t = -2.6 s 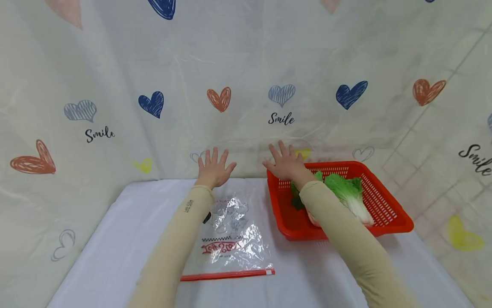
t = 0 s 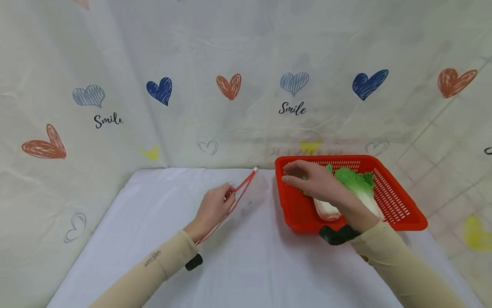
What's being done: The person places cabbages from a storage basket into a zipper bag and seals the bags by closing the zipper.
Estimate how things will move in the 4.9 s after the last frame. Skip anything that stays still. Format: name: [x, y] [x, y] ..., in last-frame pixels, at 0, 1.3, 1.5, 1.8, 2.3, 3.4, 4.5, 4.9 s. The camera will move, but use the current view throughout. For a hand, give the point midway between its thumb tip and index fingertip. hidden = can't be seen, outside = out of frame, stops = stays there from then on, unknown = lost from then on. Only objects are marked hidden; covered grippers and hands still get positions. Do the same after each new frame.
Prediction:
clear zipper bag with red seal: [231, 210] [245, 182] [247, 186] [249, 184] [246, 179] [246, 169] [246, 178] [244, 177]
left hand: [241, 195] [242, 160] [250, 173] [246, 177] [240, 161] [226, 147] [245, 150] [242, 151]
right hand: [289, 177] [275, 167] [271, 166] [272, 164] [268, 175] [283, 166] [274, 169] [273, 166]

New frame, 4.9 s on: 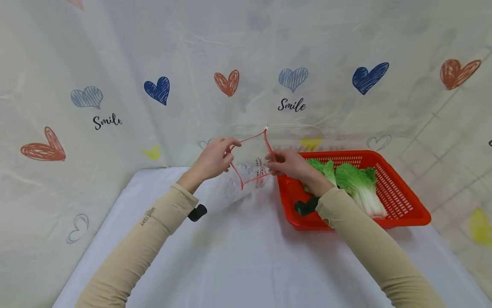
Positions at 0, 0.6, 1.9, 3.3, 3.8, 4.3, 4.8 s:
green and white cabbage: [325, 175] [325, 175] [325, 175] [325, 175] [313, 186] [309, 179] [298, 140]
right hand: [273, 163] [276, 158] [338, 177] [321, 183] [321, 183] [323, 176] [315, 133]

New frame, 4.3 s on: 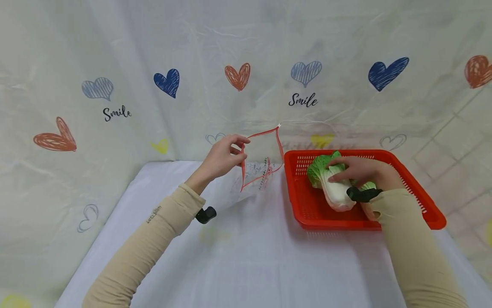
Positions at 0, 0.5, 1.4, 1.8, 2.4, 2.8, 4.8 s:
clear zipper bag with red seal: [249, 178] [249, 177] [250, 176] [244, 171] [228, 165] [241, 161] [252, 155]
green and white cabbage: [332, 181] [321, 137] [283, 128] [276, 138] [250, 153] [253, 146] [252, 162]
left hand: [255, 150] [255, 148] [258, 145] [254, 137] [246, 128] [238, 120] [223, 115]
right hand: [334, 175] [328, 131] [287, 137] [275, 146] [265, 165] [281, 145] [289, 113]

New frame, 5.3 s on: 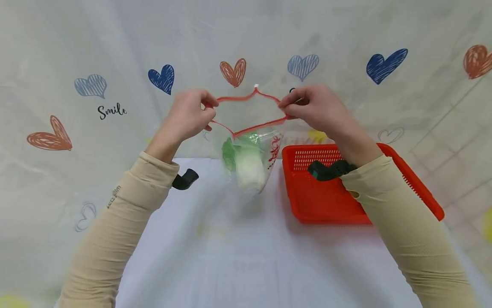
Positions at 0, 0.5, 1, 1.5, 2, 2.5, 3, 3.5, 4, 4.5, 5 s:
clear zipper bag with red seal: [248, 150] [249, 156] [247, 171] [240, 172] [246, 172] stops
green and white cabbage: [246, 161] [249, 168] [237, 180] [226, 179] [232, 181] stops
left hand: [218, 107] [216, 108] [230, 135] [228, 132] [236, 136] [239, 140] [243, 140] [242, 140] [244, 142] stops
right hand: [290, 108] [288, 116] [278, 151] [274, 158] [279, 152] [281, 150] [285, 149] [339, 132] [379, 151] [389, 154] unknown

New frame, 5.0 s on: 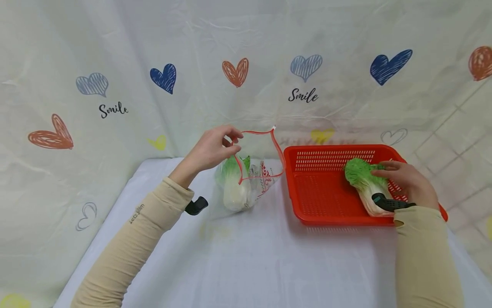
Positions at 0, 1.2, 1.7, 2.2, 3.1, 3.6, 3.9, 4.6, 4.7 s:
green and white cabbage: [371, 185] [353, 186] [348, 186] [344, 185] [344, 160] [336, 134] [323, 126] [289, 118] [285, 117]

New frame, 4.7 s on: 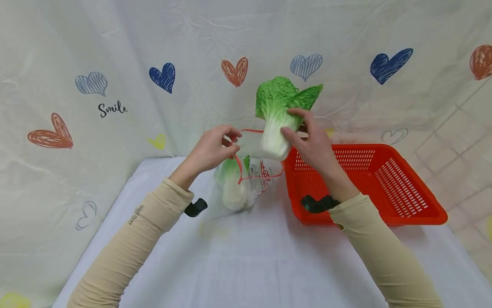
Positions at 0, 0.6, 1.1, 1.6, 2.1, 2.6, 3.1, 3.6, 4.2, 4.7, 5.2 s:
clear zipper bag with red seal: [249, 174] [247, 177] [244, 177] [245, 176] [243, 176] [240, 176] [238, 167] [237, 169] [239, 172] [241, 173] [239, 160]
green and white cabbage: [234, 182] [232, 183] [230, 182] [228, 184] [226, 186] [225, 188] [227, 183] [227, 184] [227, 190] [227, 189] [242, 180]
green and white cabbage: [281, 117] [257, 136] [254, 157] [256, 167] [252, 172] [247, 171] [237, 158] [237, 162] [241, 170] [243, 168] [232, 143]
left hand: [247, 142] [240, 137] [233, 136] [238, 138] [238, 139] [232, 140] [221, 130] [223, 130] [229, 134] [220, 172] [200, 137]
right hand: [292, 121] [266, 148] [285, 143] [279, 156] [274, 152] [276, 144] [282, 119] [282, 124] [278, 138] [281, 136] [288, 124]

